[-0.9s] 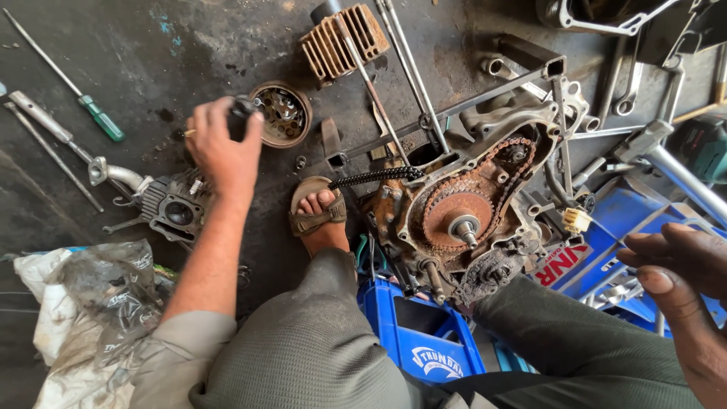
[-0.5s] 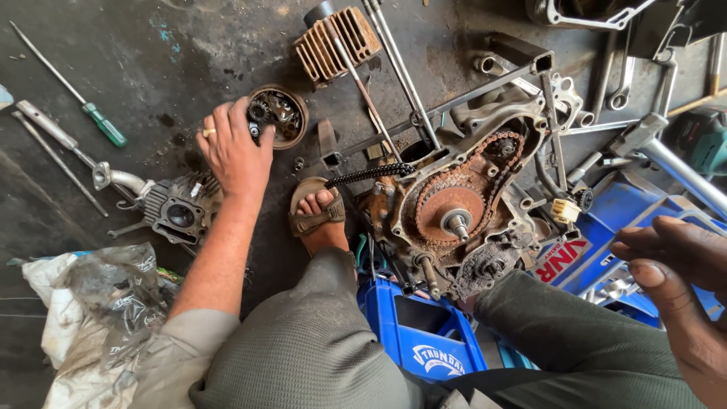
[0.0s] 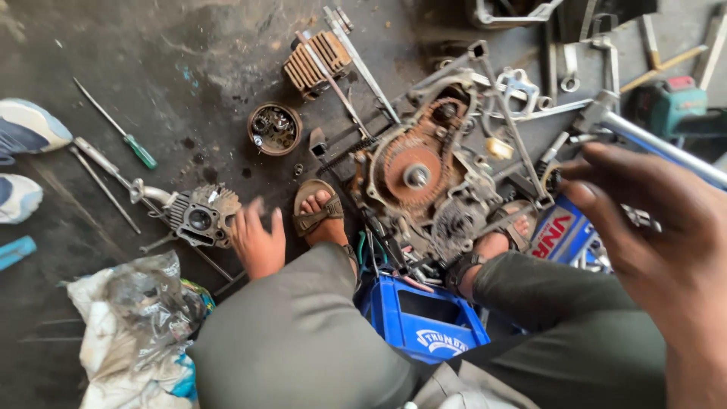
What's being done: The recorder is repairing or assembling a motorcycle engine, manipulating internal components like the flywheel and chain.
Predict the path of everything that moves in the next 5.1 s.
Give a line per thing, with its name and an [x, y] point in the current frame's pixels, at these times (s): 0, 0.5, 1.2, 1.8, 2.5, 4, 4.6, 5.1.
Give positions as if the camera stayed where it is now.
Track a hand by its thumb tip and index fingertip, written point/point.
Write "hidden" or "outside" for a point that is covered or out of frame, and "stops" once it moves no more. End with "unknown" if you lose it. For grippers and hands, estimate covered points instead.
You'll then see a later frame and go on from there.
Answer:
engine crankcase with rusty sprocket and chain: [426, 176] [426, 176] [426, 176] [447, 169] [441, 174] [434, 192] [427, 193] [426, 194]
starter motor with cable and connector: hidden hidden hidden hidden hidden [489, 65] [476, 71] [494, 29]
left hand: [277, 212]/[258, 198] [208, 291]/[193, 283] [353, 264]/[310, 237] [453, 139]/[451, 115] [450, 101]/[451, 92] [437, 108]/[444, 77] [426, 122]/[457, 61] [424, 119]/[438, 72]
right hand: [577, 189]/[594, 150] [653, 256]/[687, 217] [714, 250]/outside [610, 200]/[646, 130] [507, 121]/[516, 58] [493, 91]/[511, 44] [494, 89]/[504, 45] [518, 59]/[512, 49]

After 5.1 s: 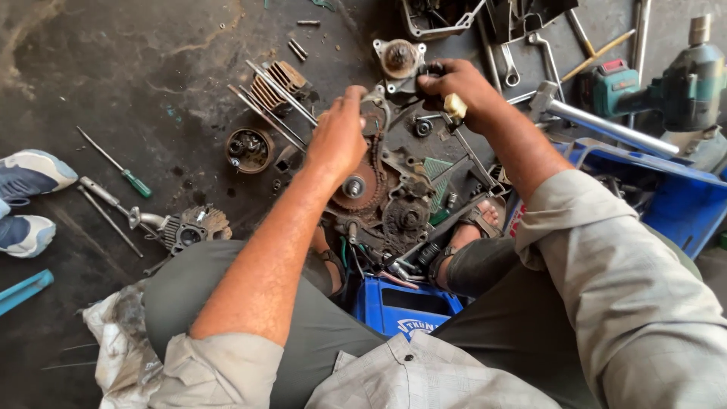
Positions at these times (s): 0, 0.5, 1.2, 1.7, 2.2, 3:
starter motor with cable and connector: [402, 66] [443, 35] [376, 140] [370, 115] [576, 38] [610, 28]
left hand: [360, 128]/[365, 96] [356, 127]/[357, 80] [319, 84]/[378, 94] [290, 92]/[326, 79] [285, 35]/[281, 26] [314, 45]/[290, 61]
right hand: [422, 81]/[421, 77] [467, 55]/[458, 52] [475, 101]/[429, 149] [380, 156]/[373, 135] [529, 80]/[526, 82] [591, 52]/[565, 61]

